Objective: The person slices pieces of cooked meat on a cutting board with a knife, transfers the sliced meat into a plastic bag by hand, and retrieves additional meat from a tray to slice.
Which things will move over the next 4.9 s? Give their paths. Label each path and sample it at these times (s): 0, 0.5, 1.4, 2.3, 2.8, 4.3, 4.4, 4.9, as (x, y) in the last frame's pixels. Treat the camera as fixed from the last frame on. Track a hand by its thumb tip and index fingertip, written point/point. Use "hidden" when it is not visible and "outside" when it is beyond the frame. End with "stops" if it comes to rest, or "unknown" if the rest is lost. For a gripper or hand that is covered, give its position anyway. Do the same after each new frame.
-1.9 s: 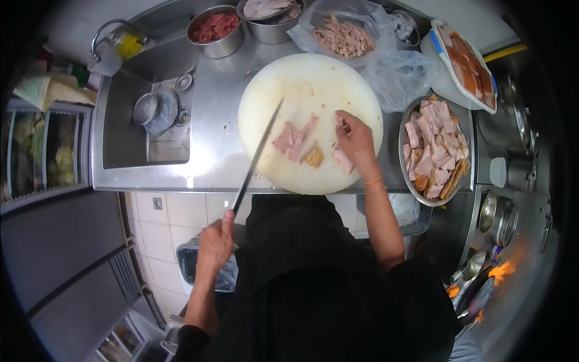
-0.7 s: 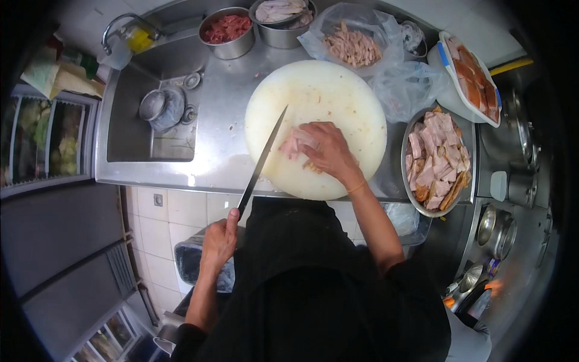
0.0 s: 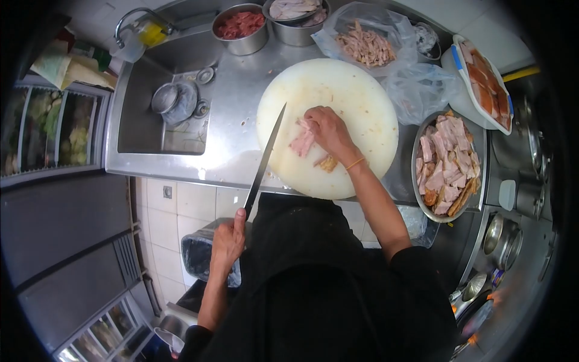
large knife with yellow handle: (261, 172) (258, 170) (291, 177) (274, 160) (285, 190) (273, 184) (274, 183) (285, 185)
bunch of pink cooked meat strips: (302, 142) (305, 147) (309, 132) stops
left hand: (240, 208)/(240, 236) (237, 209)/(240, 237) (259, 215)/(251, 240) (244, 201)/(242, 231) (253, 222)/(242, 240) (246, 217)/(239, 240) (246, 217)/(240, 239) (254, 219)/(245, 237)
right hand: (313, 125)/(308, 119) (315, 145)/(306, 141) (341, 149)/(342, 140) (330, 154)/(328, 147) (325, 162)/(326, 156) (331, 145)/(321, 139) (320, 160)/(310, 156) (322, 154)/(322, 149)

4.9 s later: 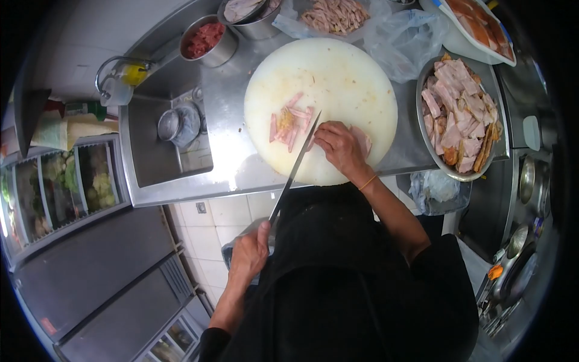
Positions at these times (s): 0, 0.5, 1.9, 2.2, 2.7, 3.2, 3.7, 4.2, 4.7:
large knife with yellow handle: (289, 181) (285, 184) (266, 169) (283, 170) (287, 176) (289, 200) (282, 171) (302, 180) (296, 180)
pink cooked meat chunk with browned skin: (361, 140) (361, 140) (361, 140) (361, 140) (361, 140) (361, 140) (361, 140) (357, 139) (341, 142)
left hand: (264, 222)/(263, 240) (260, 222)/(256, 242) (250, 216)/(260, 242) (261, 211)/(264, 237) (264, 220)/(267, 236) (264, 239)/(260, 258) (264, 213)/(264, 233) (277, 217)/(275, 239) (273, 219)/(270, 242)
right hand: (318, 140)/(317, 134) (321, 138)/(320, 139) (316, 138)/(307, 134) (324, 158)/(318, 152) (327, 159)/(323, 157) (324, 156)/(321, 154) (312, 146)/(308, 142) (359, 147)/(358, 133) (353, 158)/(352, 137)

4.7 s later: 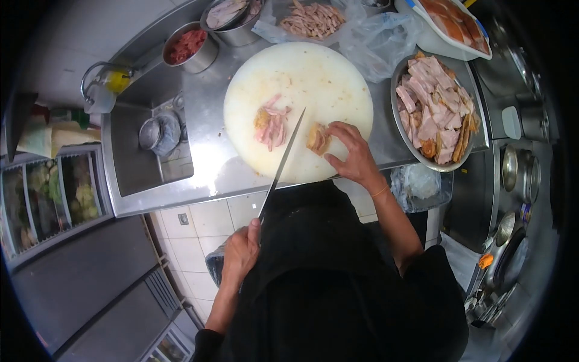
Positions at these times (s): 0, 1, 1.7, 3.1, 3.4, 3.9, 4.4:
large knife with yellow handle: (276, 179) (287, 185) (291, 183) (276, 181) (286, 194) (291, 171) (278, 189)
left hand: (255, 218)/(253, 243) (268, 225)/(262, 240) (276, 218)/(270, 235) (257, 217)/(255, 238) (263, 233)/(256, 251) (269, 204)/(269, 225) (257, 227)/(254, 246)
right hand: (331, 154)/(329, 133) (317, 147)/(317, 130) (316, 147)/(319, 134) (320, 143)/(321, 134) (319, 144)/(321, 132) (315, 146)/(320, 137) (307, 143)/(307, 132)

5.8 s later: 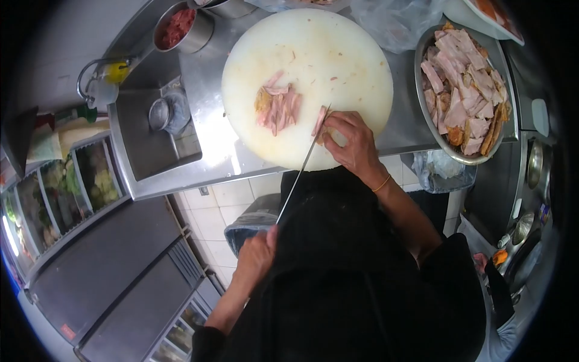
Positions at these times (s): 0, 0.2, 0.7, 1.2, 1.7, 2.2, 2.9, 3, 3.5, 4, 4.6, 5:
large knife with yellow handle: (295, 183) (300, 160) (287, 171) (297, 185) (250, 153) (248, 170) (267, 161) (268, 149) (287, 31) (286, 36) (287, 98) (254, 119)
bunch of pink cooked meat strips: (278, 106) (278, 106) (278, 106) (278, 106) (285, 108) (289, 103) (288, 87) (291, 73) outside outside hidden hidden
pink cooked meat chunk with browned skin: (324, 129) (325, 131) (324, 134) (324, 133) (311, 115) hidden hidden hidden hidden hidden hidden hidden
left hand: (273, 227)/(268, 240) (276, 200)/(276, 216) (265, 216)/(265, 230) (273, 228)/(267, 241) (236, 196)/(240, 217) (230, 200)/(243, 229) (248, 178)/(255, 209) (249, 169)/(256, 202) (265, 47)/(280, 72) (263, 53)/(278, 74) (256, 125)/(269, 164) (228, 145)/(245, 183)
right hand: (329, 133)/(328, 124) (328, 134)/(330, 125) (330, 133)/(331, 126) (329, 133)/(330, 127) (317, 115)/(313, 105) (298, 94)/(299, 75) (280, 92)/(277, 81) (283, 78)/(279, 66) outside outside (467, 77)/(472, 61) (489, 89)/(492, 83)

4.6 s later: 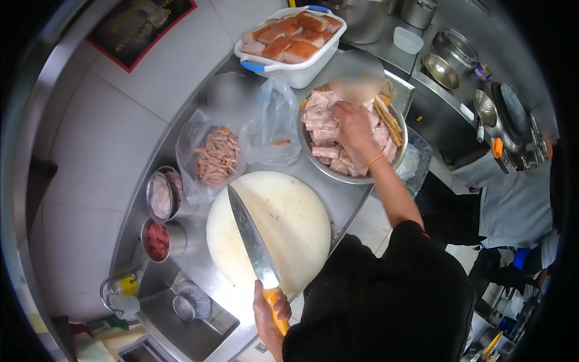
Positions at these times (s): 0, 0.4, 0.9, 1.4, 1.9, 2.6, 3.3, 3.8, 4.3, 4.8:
large knife with yellow handle: (259, 255) (251, 279) (249, 295) (265, 302) (284, 285) (294, 285) (299, 293) (281, 284) (303, 288) (303, 284)
browned cooked meat piece: hidden (353, 102) (345, 123) (286, 239) (283, 248) (281, 251) (287, 250) (295, 251) (289, 252) (288, 250)
left hand: (254, 281)/(278, 297) (248, 303)/(274, 317) (246, 312)/(270, 324) (268, 319)/(294, 325) (297, 318)/(315, 327) (306, 317)/(317, 328) (308, 327)/(320, 337) (292, 315)/(309, 324) (312, 325)/(321, 332) (313, 317)/(320, 328)
right hand: (338, 126)/(330, 114) (356, 110)/(354, 103) (350, 133)/(346, 130) (299, 240)/(296, 229) (285, 250)/(278, 242) (283, 251)/(278, 246) (283, 250)/(280, 247) (309, 247)/(295, 247) (300, 256)/(291, 248) (300, 255)/(289, 246)

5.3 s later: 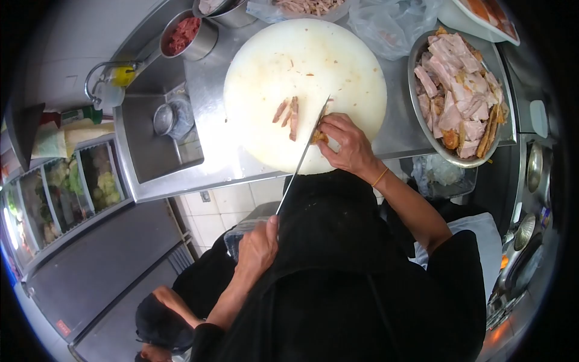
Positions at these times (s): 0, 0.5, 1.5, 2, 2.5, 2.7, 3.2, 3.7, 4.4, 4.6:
large knife with yellow handle: (295, 173) (293, 158) (303, 167) (270, 162) (277, 178) (280, 159) (270, 84) (271, 115) (286, 108) (283, 111)
browned cooked meat piece: (319, 132) (321, 132) (317, 123) (298, 121) (298, 114) (297, 86) outside hidden hidden hidden
left hand: (273, 218)/(269, 231) (274, 200)/(273, 217) (281, 211)/(275, 225) (250, 201)/(250, 220) (254, 193)/(259, 220) (256, 176)/(262, 210) (245, 101)/(263, 140) (249, 138)/(269, 167) (265, 135)/(286, 166) (263, 138)/(284, 167)
right hand: (323, 141)/(321, 128) (324, 140)/(323, 133) (325, 138)/(324, 134) (313, 112)/(308, 102) (289, 116)/(296, 100) (294, 93)/(294, 79) outside (464, 96)/(473, 91) (449, 44)/(457, 45) (456, 47)/(464, 48)

